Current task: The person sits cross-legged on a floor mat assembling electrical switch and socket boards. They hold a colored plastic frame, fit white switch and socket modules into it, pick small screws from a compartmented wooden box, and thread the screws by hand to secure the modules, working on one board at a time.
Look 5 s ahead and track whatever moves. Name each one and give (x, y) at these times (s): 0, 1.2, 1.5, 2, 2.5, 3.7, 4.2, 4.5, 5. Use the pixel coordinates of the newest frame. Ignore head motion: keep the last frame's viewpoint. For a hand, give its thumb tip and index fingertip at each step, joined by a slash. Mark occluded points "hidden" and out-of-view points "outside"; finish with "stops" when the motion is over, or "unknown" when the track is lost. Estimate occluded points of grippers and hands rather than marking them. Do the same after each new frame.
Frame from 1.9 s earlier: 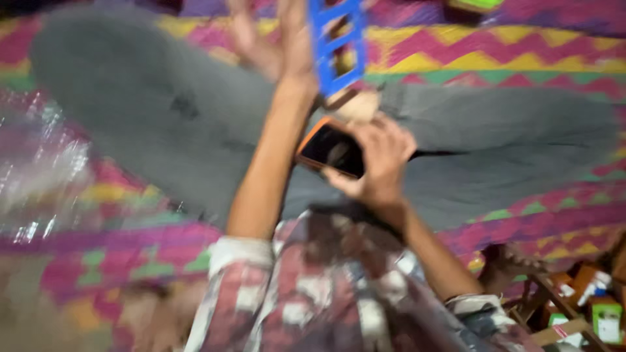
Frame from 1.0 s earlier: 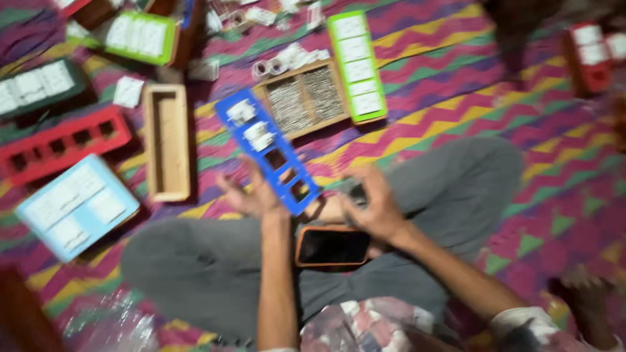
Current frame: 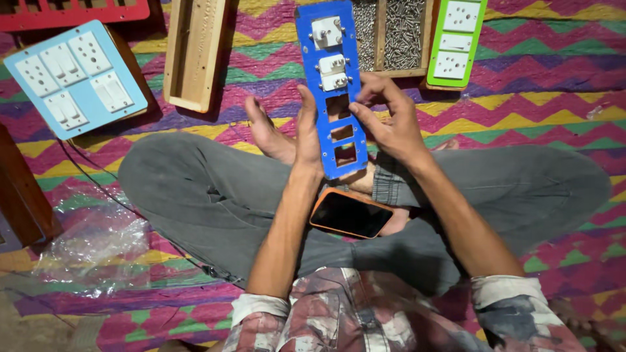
blue plastic switchboard frame: (334, 90) (337, 84) (334, 78) (342, 70) (357, 88) (342, 89) (334, 84) (310, 86) (294, 93)
left hand: (296, 70)/(362, 70) (300, 69)/(364, 70) (308, 67)/(347, 50) (330, 69)/(309, 41) (359, 80)/(366, 68) (344, 72)/(351, 68) (333, 65)/(345, 61) (304, 60)/(313, 54) (285, 59)/(294, 50)
right hand: (340, 97)/(351, 69) (343, 97)/(350, 68) (345, 100)/(352, 63) (367, 105)/(371, 71) (397, 85)/(405, 60) (379, 83)/(382, 62) (359, 49)/(361, 32) outside (149, 10)/outside

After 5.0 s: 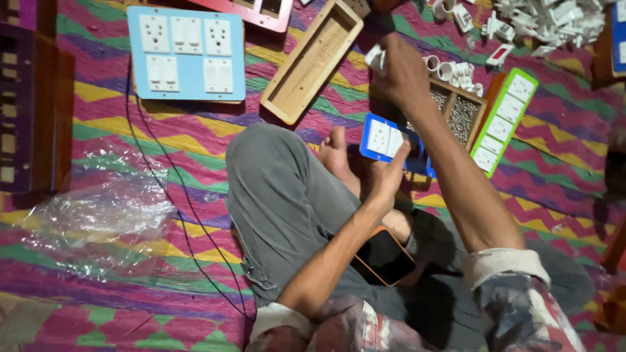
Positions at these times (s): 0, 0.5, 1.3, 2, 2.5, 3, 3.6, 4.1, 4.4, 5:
blue plastic switchboard frame: (403, 146) (419, 152) (438, 171) (437, 171) (440, 173) (437, 170) stops
white socket module: (378, 60) (448, 126) (411, 176) (405, 178) (404, 179) (402, 173) (401, 168) stops
small metal screw: hidden hidden hidden hidden hidden hidden hidden (477, 167) (462, 166) (461, 165)
left hand: (416, 121)/(415, 116) (432, 138)/(433, 134) (438, 163)/(446, 171) (447, 179)/(442, 166) (447, 184)/(440, 171) (455, 174)/(446, 166) (455, 170)/(445, 163) (455, 169)/(445, 158) (454, 172)/(445, 163) (452, 172)/(444, 163)
right hand: (346, 45)/outside (458, 116)/(461, 100) (459, 184)/(466, 166) (458, 186)/(471, 170) (463, 187)/(475, 173) (477, 137)/(491, 121) (487, 125)/(494, 120) (474, 162)/(477, 151) (459, 169)/(463, 158) (459, 167)/(464, 157)

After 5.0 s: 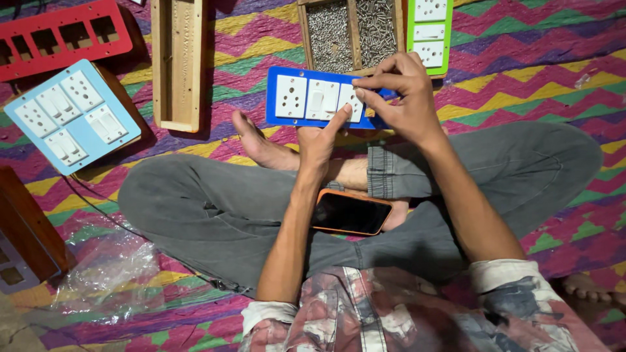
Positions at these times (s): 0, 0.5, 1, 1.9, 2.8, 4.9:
blue plastic switchboard frame: (335, 100) (336, 100) (337, 99) (350, 177) outside hidden
smartphone in orange case: (350, 212) (350, 212) (350, 212) (350, 212) (355, 233) (332, 178)
white socket module: (350, 103) (352, 103) (352, 102) (356, 180) outside hidden
left hand: (353, 98)/(346, 90) (356, 99)/(349, 88) (356, 94)/(348, 85) (342, 207)/(352, 167) outside unknown
right hand: (354, 91)/(351, 77) (354, 95)/(353, 82) (358, 82)/(370, 57) (410, 136)/(400, 129) (347, 247)/(361, 219) (341, 196)/(325, 152)

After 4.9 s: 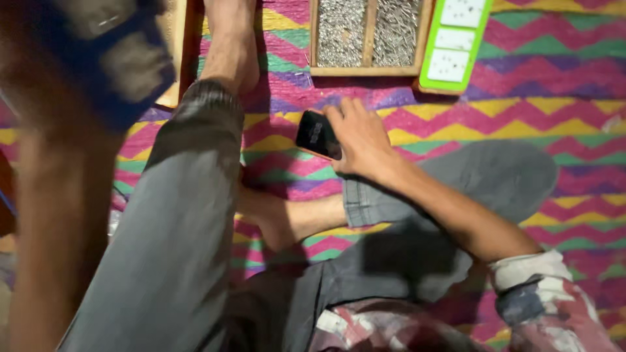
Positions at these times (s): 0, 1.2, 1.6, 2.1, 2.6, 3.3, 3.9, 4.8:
blue plastic switchboard frame: hidden (341, 127) (319, 111) (302, 121) (301, 114) stops
smartphone in orange case: (328, 138) (351, 139) stops
white socket module: hidden (334, 136) (321, 121) (301, 110) (300, 101) stops
right hand: (334, 160)/(325, 109) (340, 47)/(338, 22) (357, 43)/(357, 41) (343, 96)/(340, 91) (324, 105)/(322, 93) stops

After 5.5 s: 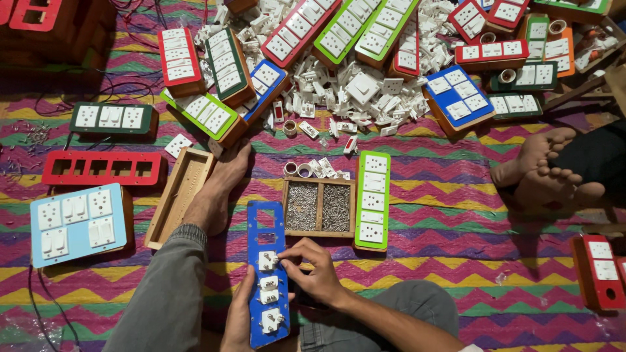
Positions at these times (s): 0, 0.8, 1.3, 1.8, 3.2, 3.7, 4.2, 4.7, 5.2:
blue plastic switchboard frame: (268, 273) (269, 272) (272, 272) (254, 266) (258, 266) (261, 276) (259, 275) stops
white socket module: (268, 260) (269, 260) (273, 268) (254, 268) (259, 271) (262, 272) (258, 263) stops
small metal nut: (279, 257) (278, 259) (273, 262) (268, 266) (273, 269) hidden hidden hidden hidden
left hand: (249, 267)/(276, 269) (252, 267)/(274, 265) (253, 278)/(278, 276) (230, 276)/(267, 274) (236, 279)/(269, 275) (239, 285)/(274, 281) (237, 271)/(269, 268) stops
right hand: (283, 264)/(281, 256) (284, 264)/(284, 257) (287, 270)/(293, 261) (307, 288)/(298, 246) (276, 288)/(275, 265) (281, 291)/(284, 270) (274, 278)/(281, 264) (275, 276)/(278, 258) (275, 276)/(277, 260)

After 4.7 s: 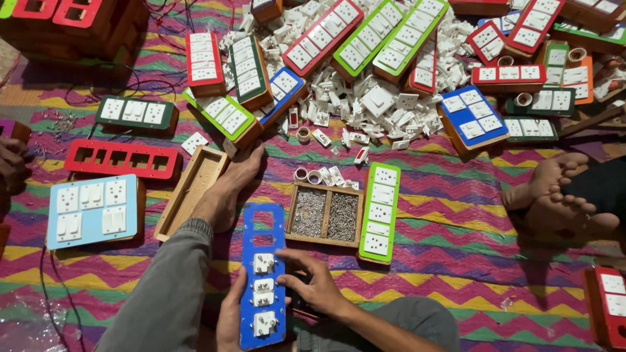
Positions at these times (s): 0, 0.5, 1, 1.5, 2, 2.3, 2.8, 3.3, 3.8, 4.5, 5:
blue plastic switchboard frame: (263, 275) (263, 275) (264, 276) (264, 275) (261, 265) (283, 260) (278, 284) (273, 288) (271, 286) (265, 286) (264, 284)
white socket module: (263, 263) (263, 263) (264, 264) (265, 263) (261, 263) (281, 263) (280, 297) (275, 296) (272, 294) (267, 293) (266, 294)
small metal screw: hidden hidden hidden hidden hidden hidden hidden hidden hidden (307, 271) (285, 290)
left hand: (243, 270)/(275, 268) (242, 269)/(273, 268) (242, 269)/(273, 268) (242, 270)/(273, 271) (243, 273)/(274, 273) (260, 285)/(266, 263) (280, 292)/(289, 292) (278, 289)/(280, 277) (275, 290)/(273, 278) (271, 288)/(272, 284) (271, 289)/(269, 283)
right hand: (280, 281)/(284, 262) (280, 280)/(282, 265) (280, 280)/(285, 266) (280, 280)/(287, 262) (439, 202)/(382, 178) (310, 273)/(291, 255) (295, 303)/(290, 286) (339, 225)/(337, 217) (350, 228)/(350, 225) (311, 269)/(312, 263) (296, 288)/(291, 285)

